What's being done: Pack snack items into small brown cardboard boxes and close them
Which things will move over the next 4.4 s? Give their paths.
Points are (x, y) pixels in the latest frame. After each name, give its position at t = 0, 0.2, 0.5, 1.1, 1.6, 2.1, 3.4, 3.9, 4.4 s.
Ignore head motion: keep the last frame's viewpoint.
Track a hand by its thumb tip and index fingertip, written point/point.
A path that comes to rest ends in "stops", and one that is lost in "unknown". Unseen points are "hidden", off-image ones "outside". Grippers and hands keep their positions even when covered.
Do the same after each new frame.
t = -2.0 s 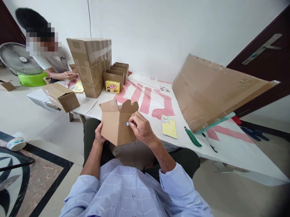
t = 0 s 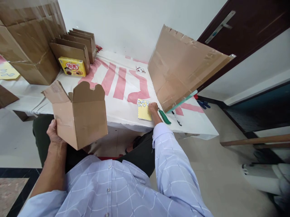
small brown cardboard box: (79, 117) (79, 117) (79, 117) (87, 112) (97, 104) (90, 91) (67, 67) (69, 65) (70, 62)

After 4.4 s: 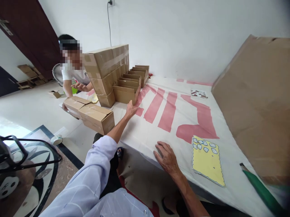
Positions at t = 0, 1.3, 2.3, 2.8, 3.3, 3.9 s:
small brown cardboard box: (97, 119) (119, 128) (133, 145) (134, 148) (129, 149) (131, 150)
green utility knife: (263, 193) (263, 193) (258, 188) (198, 159) (125, 150) (139, 146)
left hand: (138, 110)/(133, 102) (108, 135)/(108, 132) (123, 144)/(119, 131) (124, 148)/(122, 133) stops
right hand: (156, 150)/(153, 146) (132, 141)/(139, 128) (255, 190)/(262, 191) (208, 159)/(203, 155) (145, 137)/(147, 140) (156, 134)/(156, 135)

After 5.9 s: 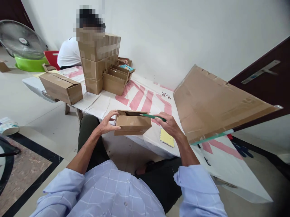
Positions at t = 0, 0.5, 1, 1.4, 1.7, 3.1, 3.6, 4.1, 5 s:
green utility knife: (153, 117) (185, 143) (186, 145) stops
left hand: (121, 127)/(120, 115) (122, 125)/(122, 114) (122, 127)/(123, 120) (122, 127)/(124, 116) (121, 128)/(124, 110) (127, 117)/(127, 110) (114, 110)/(120, 107) (117, 116)/(118, 109) (116, 133)/(110, 115)
right hand: (155, 117)/(152, 117) (183, 143)/(184, 142) (171, 131)/(170, 129) (137, 124)/(139, 115) (137, 122)/(140, 122) (141, 122)/(139, 122) (148, 119)/(147, 116) (154, 120)/(154, 116) (155, 129)/(154, 123)

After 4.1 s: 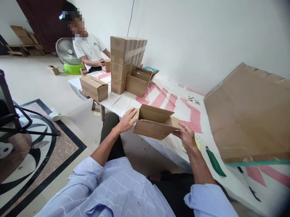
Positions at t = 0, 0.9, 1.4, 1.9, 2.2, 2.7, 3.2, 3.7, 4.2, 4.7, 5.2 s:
small brown cardboard box: (155, 122) (154, 129) (155, 126) (155, 126) (155, 126) (157, 127) (158, 129) (158, 126) (149, 109) (156, 108) (156, 108)
green tube with white cap: hidden (146, 130) (146, 130) hidden hidden hidden hidden (153, 124) (175, 115) (159, 124) (161, 116)
left hand: (137, 117)/(138, 111) (134, 134)/(130, 115) (136, 132)/(133, 114) (138, 132)/(136, 114) (140, 133)/(138, 115) (140, 134)/(139, 115) (140, 133)/(139, 115) (140, 130)/(140, 113) (136, 112)/(135, 99) (151, 128)/(152, 113) (153, 120)/(154, 109)
right hand: (177, 127)/(177, 122) (178, 137)/(176, 130) (179, 134)/(178, 128) (156, 126)/(154, 127) (153, 133)/(150, 130) (151, 132)/(152, 130) unknown

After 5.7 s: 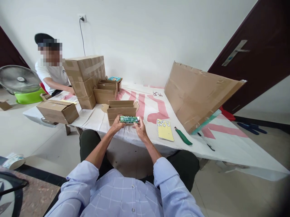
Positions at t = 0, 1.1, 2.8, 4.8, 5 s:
small brown cardboard box: (121, 110) (121, 110) (128, 113) (119, 117) (120, 116)
green tube with white cap: (129, 119) (141, 108) (102, 106) hidden (117, 97)
left hand: (125, 125)/(124, 117) (135, 113)/(136, 103) (102, 108)/(100, 103) unknown
right hand: (133, 122)/(136, 115) (146, 110)/(152, 102) (137, 114)/(136, 115) (132, 130)/(137, 115) (131, 129)/(137, 115)

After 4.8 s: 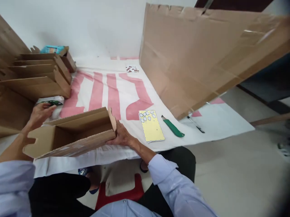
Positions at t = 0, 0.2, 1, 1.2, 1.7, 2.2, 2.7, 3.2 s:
small brown cardboard box: (75, 134) (76, 131) (71, 115) (48, 104) (38, 103) (35, 101) (34, 96) (34, 93)
right hand: (104, 145)/(107, 117) (103, 145)/(107, 117) (107, 134)/(112, 113) (108, 133)/(111, 114) (107, 133)/(110, 114) (108, 132)/(110, 114) stops

